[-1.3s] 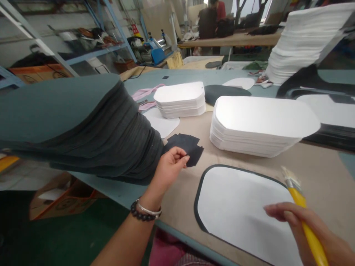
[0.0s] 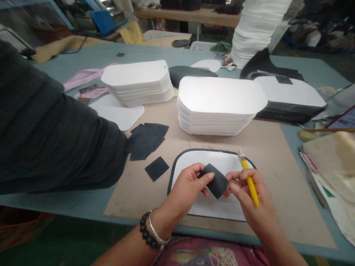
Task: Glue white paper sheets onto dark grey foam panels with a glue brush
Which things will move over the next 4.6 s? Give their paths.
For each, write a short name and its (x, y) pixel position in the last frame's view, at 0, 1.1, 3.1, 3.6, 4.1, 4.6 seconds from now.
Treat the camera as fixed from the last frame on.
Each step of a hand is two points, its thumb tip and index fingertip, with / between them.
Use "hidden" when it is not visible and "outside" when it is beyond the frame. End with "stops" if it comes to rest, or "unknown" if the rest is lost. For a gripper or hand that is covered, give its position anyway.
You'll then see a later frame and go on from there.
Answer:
yellow-handled glue brush: (248, 176) (236, 153) hidden (212, 174) (291, 196) (270, 180)
dark grey oval foam panel: hidden hidden hidden (108, 150) (218, 219) (216, 186)
small dark rectangular patch: (214, 180) (218, 154) hidden hidden (215, 162) hidden
left hand: (217, 175)/(212, 178) (209, 159)/(206, 163) unknown
right hand: (231, 185)/(240, 181) (223, 162)/(224, 159) unknown

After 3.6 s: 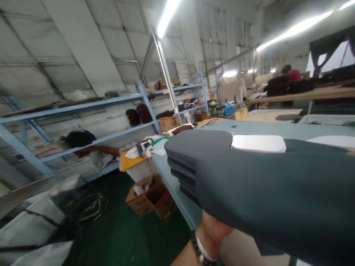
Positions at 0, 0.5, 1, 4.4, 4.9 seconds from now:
dark grey oval foam panel: (277, 192) outside outside outside outside
left hand: (223, 181)/(241, 179) outside outside unknown

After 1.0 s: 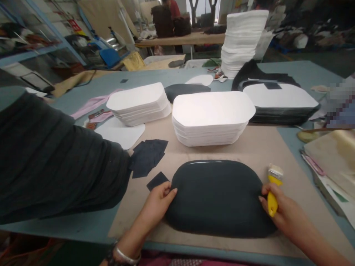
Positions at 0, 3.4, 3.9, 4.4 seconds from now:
yellow-handled glue brush: (273, 188) outside outside (303, 94)
right hand: (261, 198)/(264, 195) outside unknown

